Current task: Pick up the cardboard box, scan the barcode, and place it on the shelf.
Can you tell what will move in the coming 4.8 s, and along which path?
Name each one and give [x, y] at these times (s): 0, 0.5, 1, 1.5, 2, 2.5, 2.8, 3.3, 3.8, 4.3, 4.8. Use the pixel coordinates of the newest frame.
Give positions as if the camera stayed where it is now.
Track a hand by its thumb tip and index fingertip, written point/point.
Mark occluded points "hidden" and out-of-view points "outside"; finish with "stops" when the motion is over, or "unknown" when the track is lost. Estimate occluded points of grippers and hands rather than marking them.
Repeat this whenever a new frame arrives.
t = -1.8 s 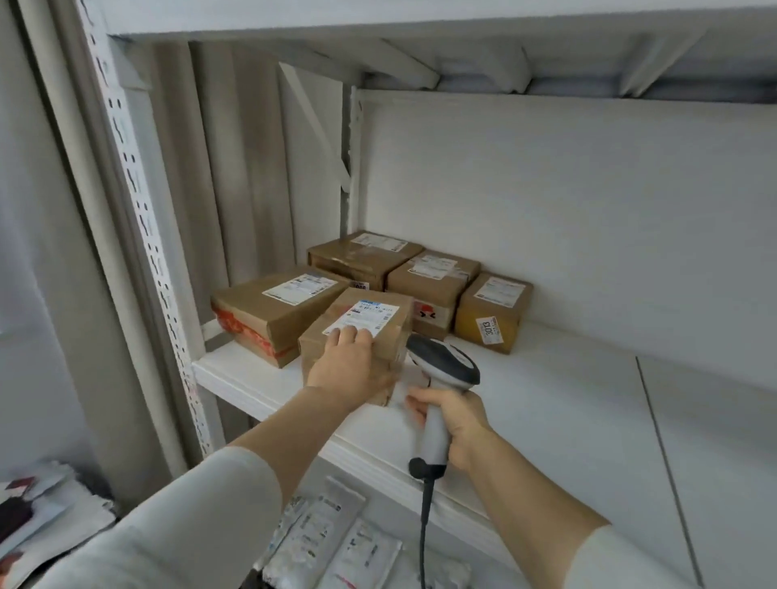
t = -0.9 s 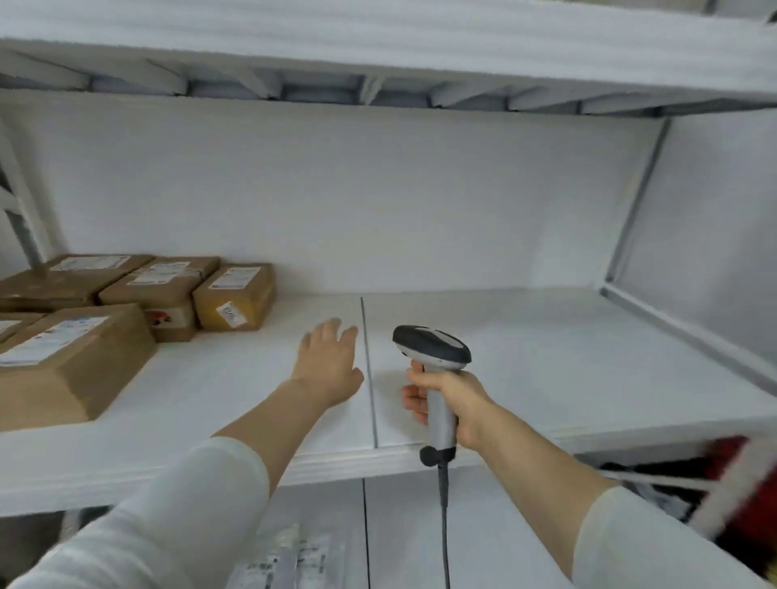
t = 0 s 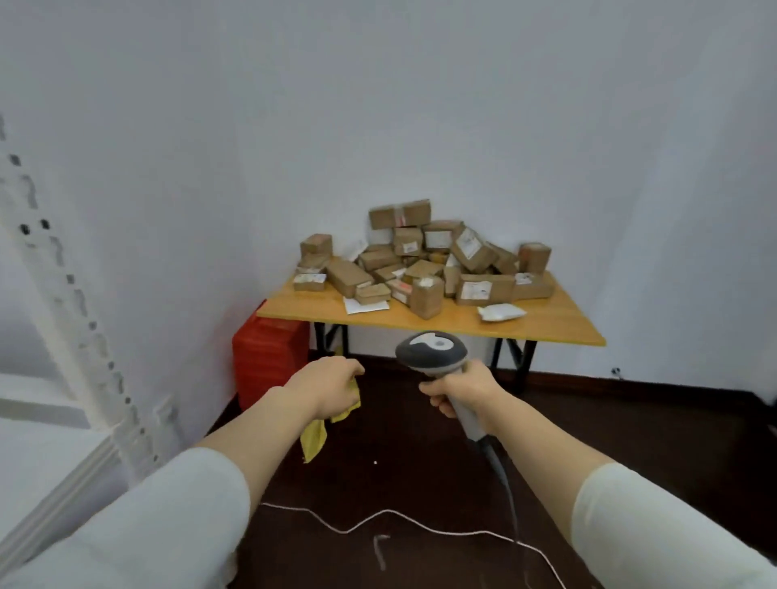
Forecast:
handheld barcode scanner: [439, 367] [537, 309] [565, 272] [539, 256] [533, 253] [537, 232] [531, 228] [493, 222] [454, 221] [442, 220] [423, 233]
cardboard box with 2004 label: [472, 250] [472, 250] [472, 250] [475, 242] [473, 249] [503, 235] [484, 230] [432, 233] [369, 241] [353, 249] [359, 257]
left hand: [356, 389]/[363, 364] [460, 309]/[463, 299] [489, 276]/[479, 273] [491, 243]/[468, 254] [489, 243]/[456, 254] [518, 233]/[487, 240] [481, 224]/[487, 227] [452, 235]/[438, 231] [400, 240]/[376, 244] [384, 250]/[360, 253] [378, 254]/[362, 259]
right hand: [420, 391]/[429, 389] [522, 326]/[527, 326] [548, 281]/[551, 281] [526, 262]/[528, 263] [521, 259]/[523, 259] [522, 233]/[525, 235] [517, 234]/[512, 235] [480, 229]/[481, 230] [441, 238]/[449, 237] [431, 239]/[436, 236] [409, 243]/[414, 242]

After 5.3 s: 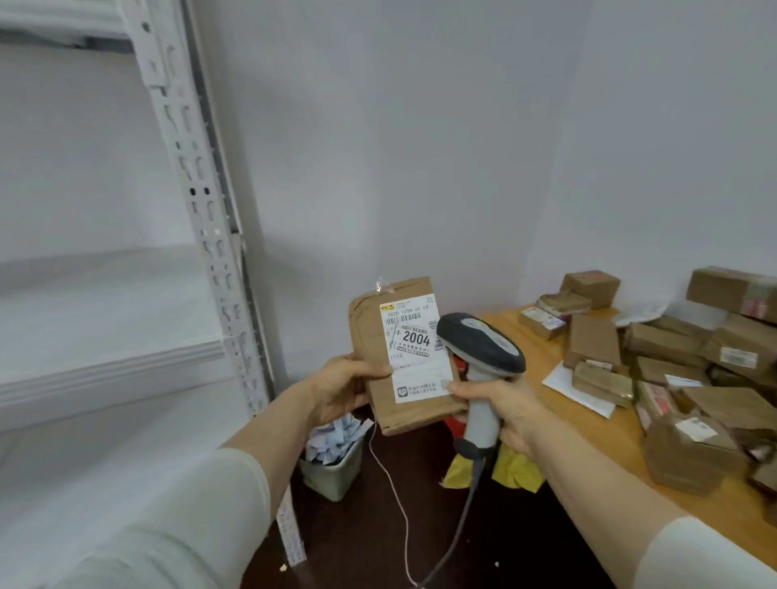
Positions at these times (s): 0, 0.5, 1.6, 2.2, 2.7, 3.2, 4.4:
handheld barcode scanner: [482, 362] [220, 404] outside outside outside outside [75, 516]
cardboard box with 2004 label: [407, 355] [110, 430] outside outside outside outside hidden
left hand: [394, 376]/[397, 363] [84, 455]/[92, 446] outside outside outside outside [80, 451]/[89, 450]
right hand: [444, 394]/[454, 373] [174, 465]/[188, 436] outside outside outside outside [51, 503]/[55, 507]

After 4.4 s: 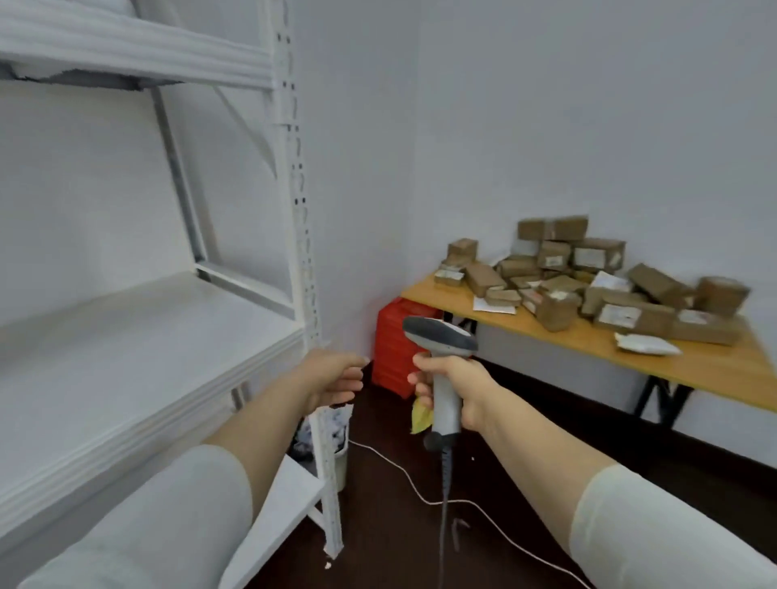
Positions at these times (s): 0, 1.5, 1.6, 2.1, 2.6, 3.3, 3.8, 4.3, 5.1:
handheld barcode scanner: [442, 352] [567, 275] [556, 275] [514, 271] [509, 272] [505, 248] [527, 228] [529, 224] [535, 211]
long flat cardboard box with red-marked label: [484, 278] [484, 278] [484, 278] [484, 278] [486, 275] [481, 259] [495, 230] [505, 224] [495, 215]
left hand: [369, 362]/[363, 367] [510, 281]/[495, 282] [503, 278]/[489, 278] [483, 280]/[480, 282] [481, 281]/[478, 281] [474, 265]/[473, 266] [509, 217]/[494, 243] [495, 215]/[505, 227] [496, 227]/[492, 223]
right hand: [410, 365]/[413, 366] [551, 278]/[551, 280] [541, 277]/[542, 280] [501, 271]/[507, 278] [497, 271]/[509, 278] [490, 252]/[500, 253] [512, 230]/[517, 230] [514, 226]/[519, 230] [523, 219]/[526, 220]

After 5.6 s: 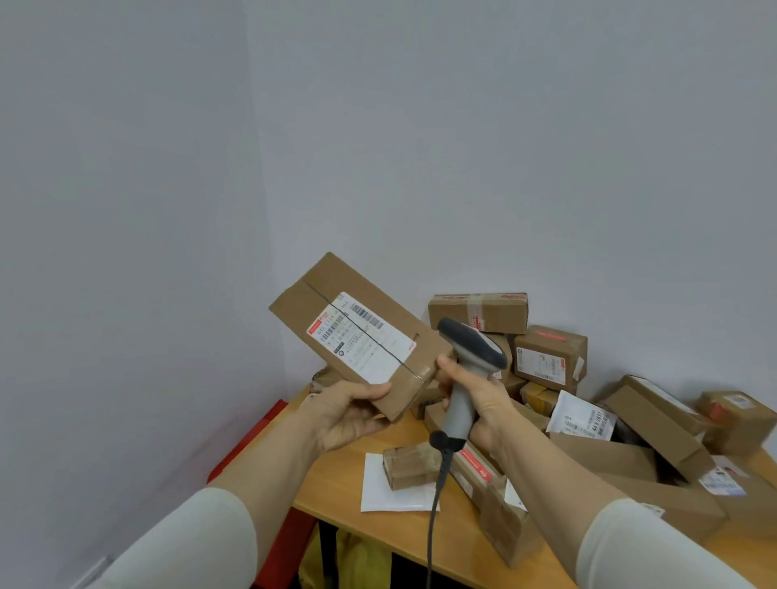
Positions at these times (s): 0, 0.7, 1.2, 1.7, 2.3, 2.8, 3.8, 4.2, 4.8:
handheld barcode scanner: [470, 361] [471, 359] [430, 367] [426, 365] [424, 361] [421, 360] outside hidden hidden
long flat cardboard box with red-marked label: [361, 336] [360, 381] [331, 368] [325, 368] [324, 368] [324, 367] outside hidden hidden
left hand: [392, 396]/[392, 369] [313, 370]/[311, 362] [315, 371]/[292, 361] [311, 371]/[286, 362] [310, 371]/[287, 362] [309, 368]/[288, 361] outside unknown
right hand: [434, 363]/[448, 366] [438, 359]/[448, 358] [400, 396]/[409, 395] [399, 396]/[410, 398] [398, 392]/[410, 393] [396, 381]/[402, 383] outside unknown

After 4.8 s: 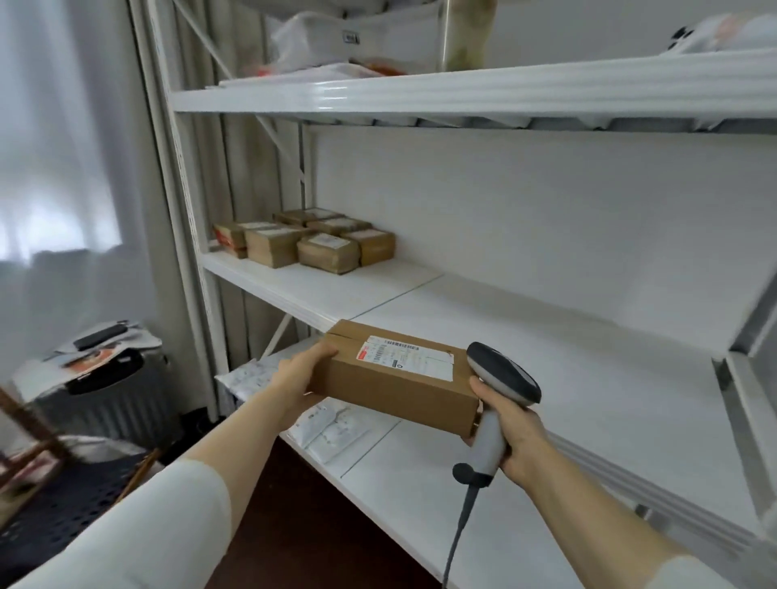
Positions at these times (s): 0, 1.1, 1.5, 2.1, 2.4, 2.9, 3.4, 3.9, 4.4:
handheld barcode scanner: [500, 391] [351, 278] [331, 271] [367, 286] [480, 384] hidden hidden hidden hidden
long flat cardboard box with red-marked label: [398, 376] [300, 257] [286, 249] [277, 242] [309, 266] hidden hidden hidden hidden
left hand: [337, 346]/[325, 354] [293, 256]/[273, 263] [287, 255]/[283, 254] [322, 260]/[320, 258] [434, 326]/[434, 318] outside unknown
right hand: [464, 384]/[470, 392] [327, 272]/[339, 287] [311, 274]/[318, 280] [349, 286]/[350, 295] [450, 380]/[452, 388] outside unknown

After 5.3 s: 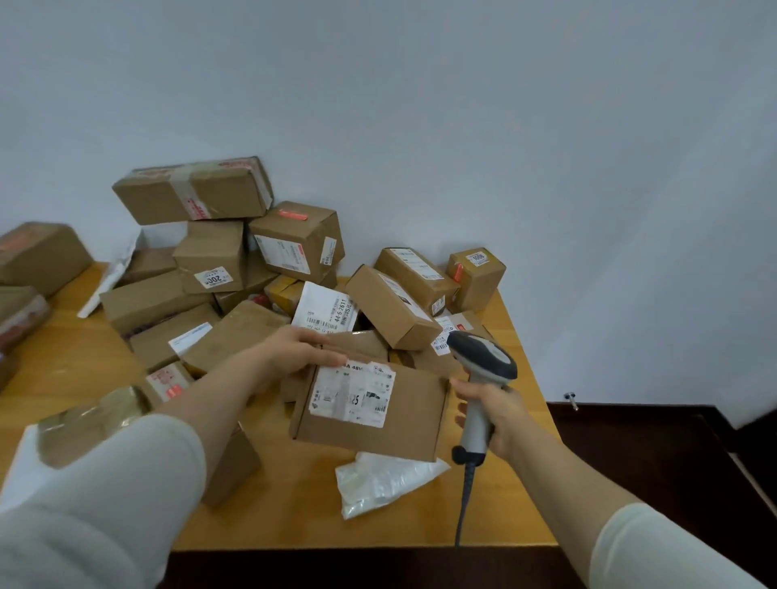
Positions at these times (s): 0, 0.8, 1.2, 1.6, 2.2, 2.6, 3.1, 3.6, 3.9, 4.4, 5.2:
handheld barcode scanner: [482, 373] [475, 333] [474, 322] [445, 320] [438, 311] [435, 315] [427, 344] [303, 569] outside hidden hidden
flat cardboard box with 060 label: [369, 406] [358, 337] [336, 298] [322, 311] [279, 324] [275, 331] [269, 354] outside outside hidden hidden
left hand: [346, 364]/[339, 345] [415, 304]/[397, 344] [344, 353]/[337, 324] [324, 370]/[311, 337] [292, 376]/[258, 342] [282, 380]/[253, 348] [268, 428]/[264, 386] outside unknown
right hand: [445, 385]/[462, 383] [429, 374]/[462, 337] [433, 355]/[443, 334] [402, 363]/[411, 359] [392, 360]/[397, 355] [391, 366]/[396, 362] [385, 379]/[388, 367] outside outside unknown

